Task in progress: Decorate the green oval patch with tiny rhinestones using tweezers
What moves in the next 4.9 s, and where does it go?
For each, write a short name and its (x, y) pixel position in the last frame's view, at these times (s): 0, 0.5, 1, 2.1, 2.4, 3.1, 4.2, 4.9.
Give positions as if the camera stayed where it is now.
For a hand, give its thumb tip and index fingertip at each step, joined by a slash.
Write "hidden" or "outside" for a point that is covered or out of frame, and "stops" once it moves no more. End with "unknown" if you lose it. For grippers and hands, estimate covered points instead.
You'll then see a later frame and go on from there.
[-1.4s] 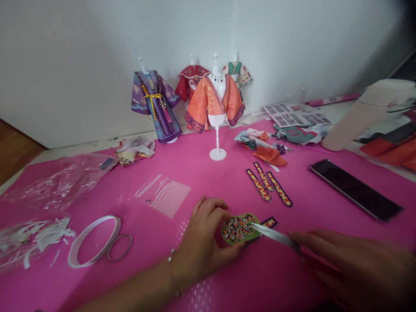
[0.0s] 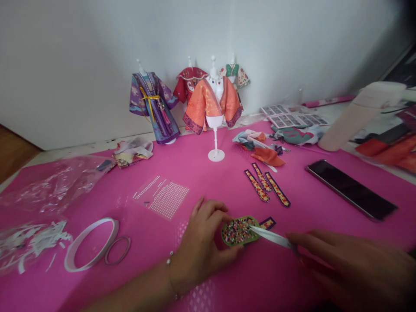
green oval tray of rhinestones: (240, 231) (241, 231) (241, 231) (238, 227) (236, 222) (231, 216) stops
red-handled scissors: (293, 247) (294, 247) (294, 247) (294, 246) (294, 246) (287, 261) stops
left hand: (235, 243)/(233, 226) (234, 243)/(233, 225) (235, 243)/(233, 226) (241, 239)/(233, 221) (236, 233)/(231, 215) (223, 225)/(226, 205) (233, 244)/(235, 211) (233, 244)/(235, 211)
right hand: (311, 258)/(287, 245) (315, 260)/(290, 248) (311, 257)/(286, 246) (313, 258)/(288, 246) (310, 257)/(287, 245) (309, 266)/(281, 260) stops

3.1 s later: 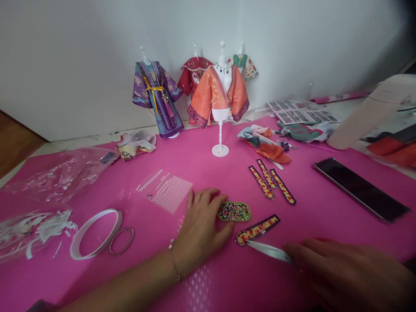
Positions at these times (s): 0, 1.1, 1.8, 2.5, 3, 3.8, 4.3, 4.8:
red-handled scissors: (289, 258) (288, 259) (288, 260) (288, 260) (288, 259) (286, 247) stops
left hand: (225, 220)/(229, 200) (235, 240)/(238, 207) (235, 240)/(238, 207) (234, 238)/(237, 207) (233, 238)/(238, 207) (222, 224)/(230, 202) (227, 221)/(230, 206) (239, 223)/(231, 211)
right hand: (312, 264)/(284, 257) (313, 264)/(284, 262) (311, 264)/(283, 260) (311, 264)/(286, 266) (312, 263)/(287, 263) (307, 256)/(279, 244) unknown

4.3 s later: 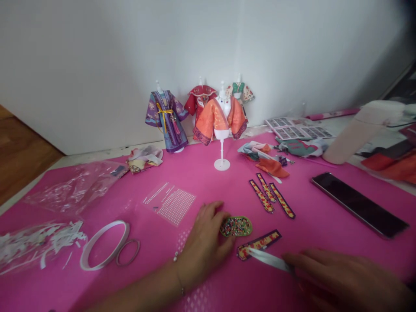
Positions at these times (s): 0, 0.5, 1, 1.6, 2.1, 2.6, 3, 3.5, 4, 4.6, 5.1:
green oval tray of rhinestones: (235, 226) (237, 227) (236, 225) (241, 235) (243, 239) (244, 241) (246, 244) stops
red-handled scissors: (290, 263) (290, 263) (294, 254) (294, 256) (296, 257) (297, 261) stops
left hand: (229, 234)/(232, 219) (241, 237)/(233, 224) (236, 233)/(232, 220) (237, 246)/(235, 230) (240, 250)/(237, 233) (238, 249)/(238, 234) (241, 253)/(241, 237) stops

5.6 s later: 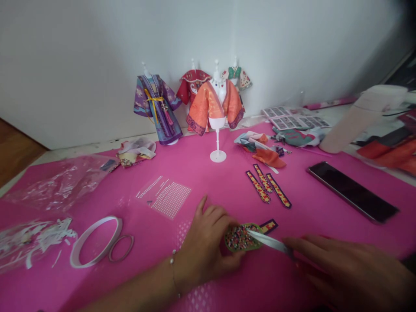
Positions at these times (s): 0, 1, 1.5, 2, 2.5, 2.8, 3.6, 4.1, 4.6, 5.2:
green oval tray of rhinestones: (243, 237) (228, 215) (232, 214) (232, 214) (232, 214) (232, 214) (232, 214) (232, 214) (226, 213) (225, 212)
red-handled scissors: (288, 250) (287, 252) (286, 258) (286, 258) (285, 258) (285, 258) (282, 258) (276, 232) (264, 219) (269, 229)
left hand: (240, 246)/(239, 231) (221, 221)/(225, 209) (230, 237)/(234, 233) (233, 244)/(238, 239) (233, 243)/(238, 238) (233, 243)/(238, 238) (233, 245)/(240, 242) (233, 246)/(240, 239) (216, 220)/(224, 209) (220, 217)/(221, 211)
right hand: (308, 263)/(281, 252) (305, 260)/(283, 258) (305, 262)/(284, 263) unknown

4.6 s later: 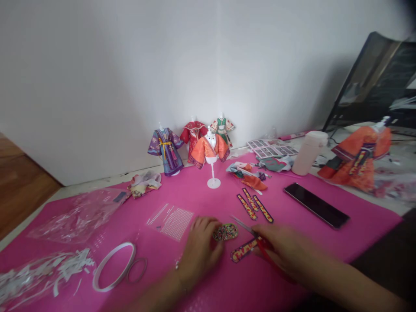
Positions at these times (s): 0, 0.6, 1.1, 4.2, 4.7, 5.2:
green oval tray of rhinestones: (226, 232) (225, 232) (227, 235) (239, 250) stops
red-handled scissors: (256, 235) (261, 243) (263, 248) (283, 265) stops
left hand: (218, 239)/(224, 229) (220, 238)/(222, 231) (223, 241)/(224, 232) (233, 259)/(235, 245) stops
right hand: (258, 243)/(252, 241) (264, 261)/(253, 252) (268, 272)/(253, 256) (299, 271)/(279, 268) (299, 272)/(280, 269) (298, 268)/(287, 275)

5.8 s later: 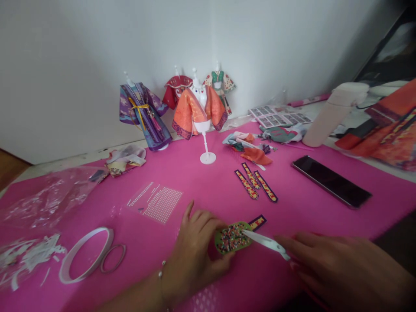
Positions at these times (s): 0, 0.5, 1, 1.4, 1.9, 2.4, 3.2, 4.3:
green oval tray of rhinestones: (233, 237) (228, 228) (224, 221) stops
red-handled scissors: (282, 250) (282, 248) (278, 258) stops
left hand: (224, 245)/(228, 231) (221, 235)/(222, 222) (215, 230)/(219, 215) (220, 236)/(225, 228) (231, 254)/(234, 258) (229, 256)/(236, 259) (230, 257)/(236, 260) (232, 258)/(234, 262)
right hand: (300, 253)/(280, 258) (303, 253)/(284, 261) (298, 260)/(274, 262) (298, 263)/(275, 266) (281, 263)/(267, 255) (294, 264)/(273, 263) (298, 263)/(274, 264) (297, 261)/(273, 263)

